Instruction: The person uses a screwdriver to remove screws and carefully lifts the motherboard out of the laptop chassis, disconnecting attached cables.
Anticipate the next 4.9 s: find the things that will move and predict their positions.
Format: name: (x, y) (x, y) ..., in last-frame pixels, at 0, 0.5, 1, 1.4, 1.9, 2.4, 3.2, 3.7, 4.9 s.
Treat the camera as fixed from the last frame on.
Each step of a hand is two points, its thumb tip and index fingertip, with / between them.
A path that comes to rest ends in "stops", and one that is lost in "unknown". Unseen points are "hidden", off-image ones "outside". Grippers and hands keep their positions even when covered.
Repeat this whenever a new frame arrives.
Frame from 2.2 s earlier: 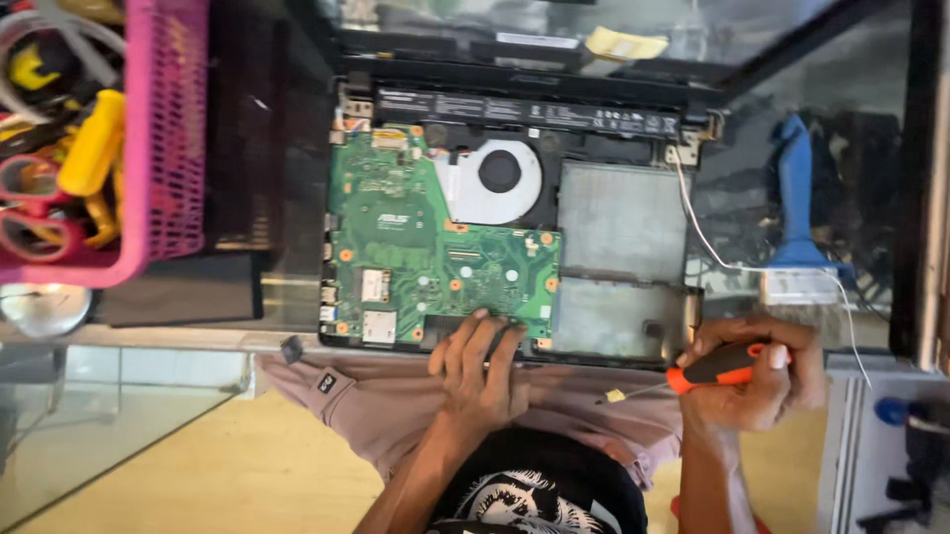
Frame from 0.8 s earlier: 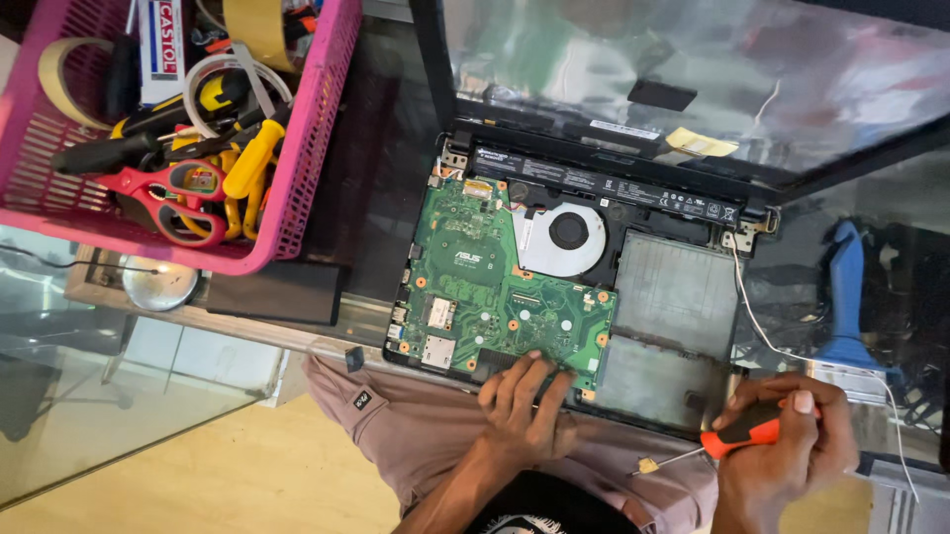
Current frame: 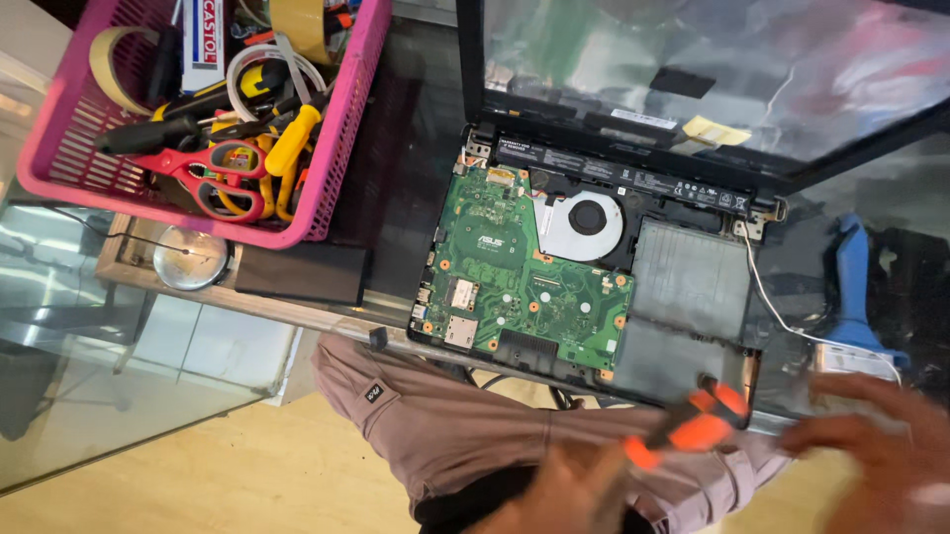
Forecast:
orange and black screwdriver: (663, 439) (634, 422) (558, 275) (553, 267) (519, 264) (538, 241) hidden hidden (458, 267)
left hand: (622, 487)/(645, 439) (592, 453)/(591, 420) (481, 355)/(466, 311) (479, 358)/(467, 310) (480, 357)/(467, 310) (479, 360)/(467, 311) (476, 368)/(465, 315) (477, 369)/(467, 314) (483, 280)/(458, 296)
right hand: (825, 441)/(805, 399) (653, 440)/(675, 375) (580, 292)/(599, 240) (571, 274)/(594, 231) (535, 270)/(526, 224) (556, 252)/(545, 214) (459, 298)/(444, 267) (459, 285)/(439, 273) (501, 274)/(475, 184)

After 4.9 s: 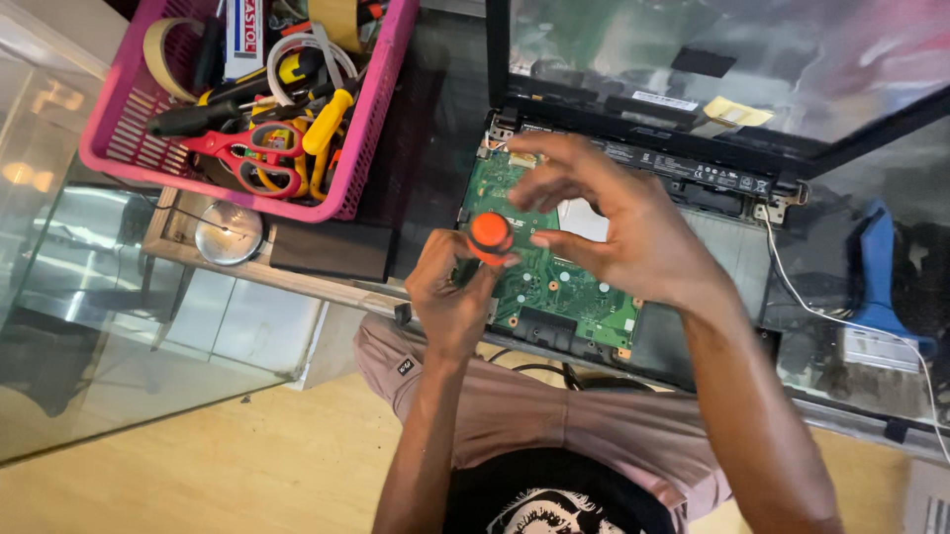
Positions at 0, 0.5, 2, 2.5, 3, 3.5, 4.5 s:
orange and black screwdriver: (488, 237) (491, 235) (504, 178) (507, 178) (616, 114) (574, 131) (530, 162)
small white Wi-Fi card: (485, 270) (485, 270) (485, 270) (485, 270) hidden hidden (475, 254)
left hand: (512, 250)/(488, 264) (519, 247)/(495, 257) (499, 236)/(503, 233) (441, 233)/(455, 230) (506, 250)/(511, 249) (504, 257)/(504, 240) (467, 253)/(465, 239)
right hand: (531, 238)/(511, 149) (565, 258)/(561, 189) (491, 236)/(496, 171) (492, 233)/(477, 201) (559, 180)/(555, 142) (544, 205)/(536, 169) (565, 204)/(553, 174)

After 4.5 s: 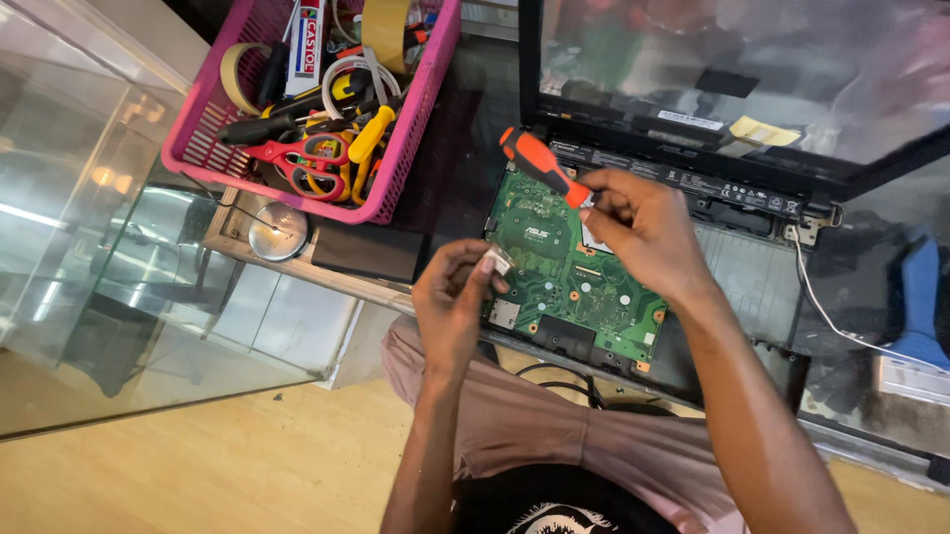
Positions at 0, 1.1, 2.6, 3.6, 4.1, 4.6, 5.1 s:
orange and black screwdriver: (554, 177) (541, 183) (676, 138) (494, 212) (499, 213) (502, 211) (586, 218)
small white Wi-Fi card: (497, 261) (535, 247) (438, 221) stops
left hand: (489, 260)/(489, 246) (521, 259)/(508, 248) (443, 227)/(425, 234) (495, 199)/(511, 222) (505, 201)/(514, 224) (509, 201)/(516, 226) (598, 249)/(573, 245)
right hand: (586, 217)/(575, 189) (539, 242)/(538, 218) (651, 198)/(637, 180) (577, 194)/(563, 159) (594, 209)/(571, 172) (586, 196)/(586, 167) (574, 238)/(566, 150)

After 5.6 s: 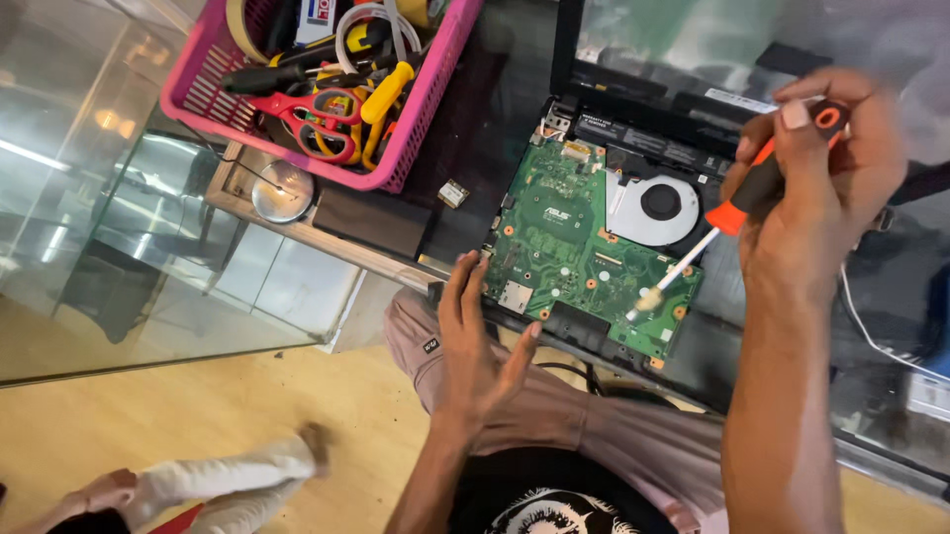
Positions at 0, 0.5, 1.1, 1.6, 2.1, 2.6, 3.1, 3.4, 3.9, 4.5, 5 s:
orange and black screwdriver: (750, 193) (658, 188) (638, 226) (619, 232) (625, 234) (580, 300) (575, 307) (572, 311) (568, 317) (545, 293) (544, 304)
left hand: (534, 321)/(486, 264) (500, 312)/(464, 279) (501, 316)/(484, 274) (502, 318)/(488, 274) (504, 321)/(490, 275) (504, 323)/(490, 275) (502, 322)/(485, 276) (514, 331)/(511, 307) (553, 309)/(559, 309) (555, 314)/(554, 307) (561, 312)/(558, 314)
right hand: (791, 105)/(791, 105) (690, 151)/(719, 126) (639, 176)/(659, 159) (608, 193)/(631, 183) (616, 188)/(643, 184) (572, 321)/(583, 294) (577, 382)/(516, 345) (576, 324)/(529, 333) (553, 346)/(563, 299) (631, 341)/(565, 350) (587, 334)/(548, 291)

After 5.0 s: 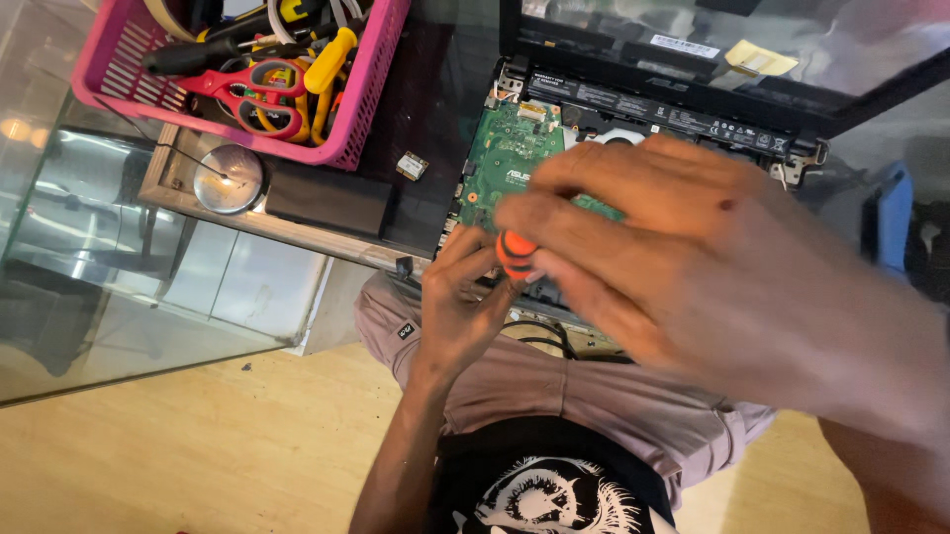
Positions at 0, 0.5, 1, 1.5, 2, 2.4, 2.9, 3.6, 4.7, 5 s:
orange and black screwdriver: (515, 254) (537, 255) (634, 193) (707, 160) (749, 131) (730, 136) (724, 139) (628, 102) (596, 104) (601, 109)
left hand: (532, 266)/(530, 268) (534, 271)/(535, 260) (521, 280)/(519, 260) (545, 228)/(541, 233) (547, 200)/(554, 184) (564, 207)/(571, 189) (564, 205)/(571, 192) (583, 178)/(600, 160) (608, 165)/(593, 159) (609, 167)/(597, 158)
right hand: (562, 269)/(519, 230) (538, 282)/(500, 211) (649, 167)/(657, 131) (730, 130)/(741, 111) (793, 97)/(816, 85) (764, 109)/(793, 94) (753, 112)/(785, 95) (639, 112)/(599, 26) (587, 152)/(576, 107) (597, 140)/(576, 98)

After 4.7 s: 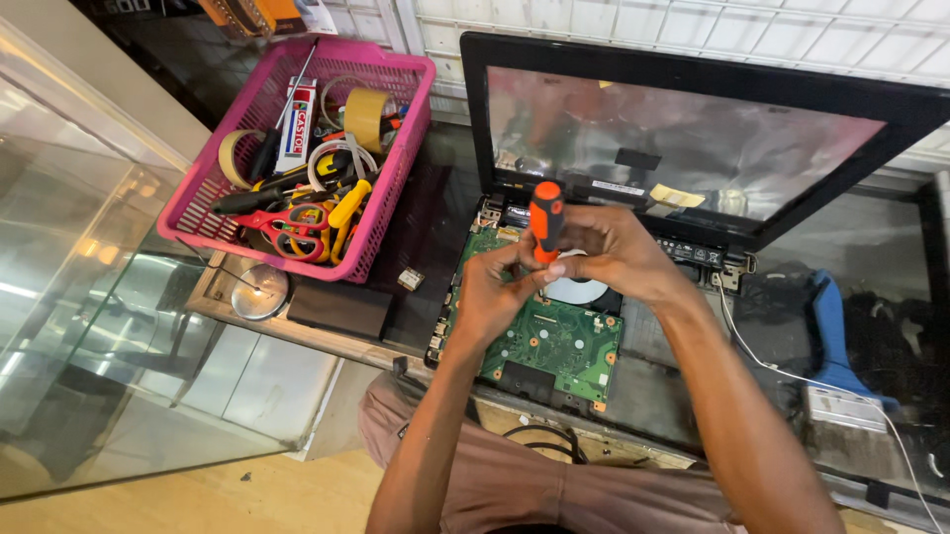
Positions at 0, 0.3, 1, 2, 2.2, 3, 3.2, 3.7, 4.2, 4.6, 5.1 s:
left hand: (562, 274)/(550, 270) (563, 276)/(554, 269) (565, 276)/(552, 270) (559, 275)/(542, 269) (562, 277)/(539, 271) (562, 278)/(547, 269) (562, 276)/(549, 268) (564, 279)/(545, 274) (566, 284)/(550, 273) (557, 294)/(554, 282) (554, 287)/(550, 275)
right hand: (541, 266)/(529, 233) (550, 256)/(530, 226) (538, 271)/(534, 240) (537, 268)/(529, 239) (540, 268)/(534, 238) (546, 271)/(543, 241) (554, 269)/(541, 242) (549, 266)/(532, 242) (545, 267)/(539, 243) (539, 270)/(542, 260) (536, 269)/(539, 243)

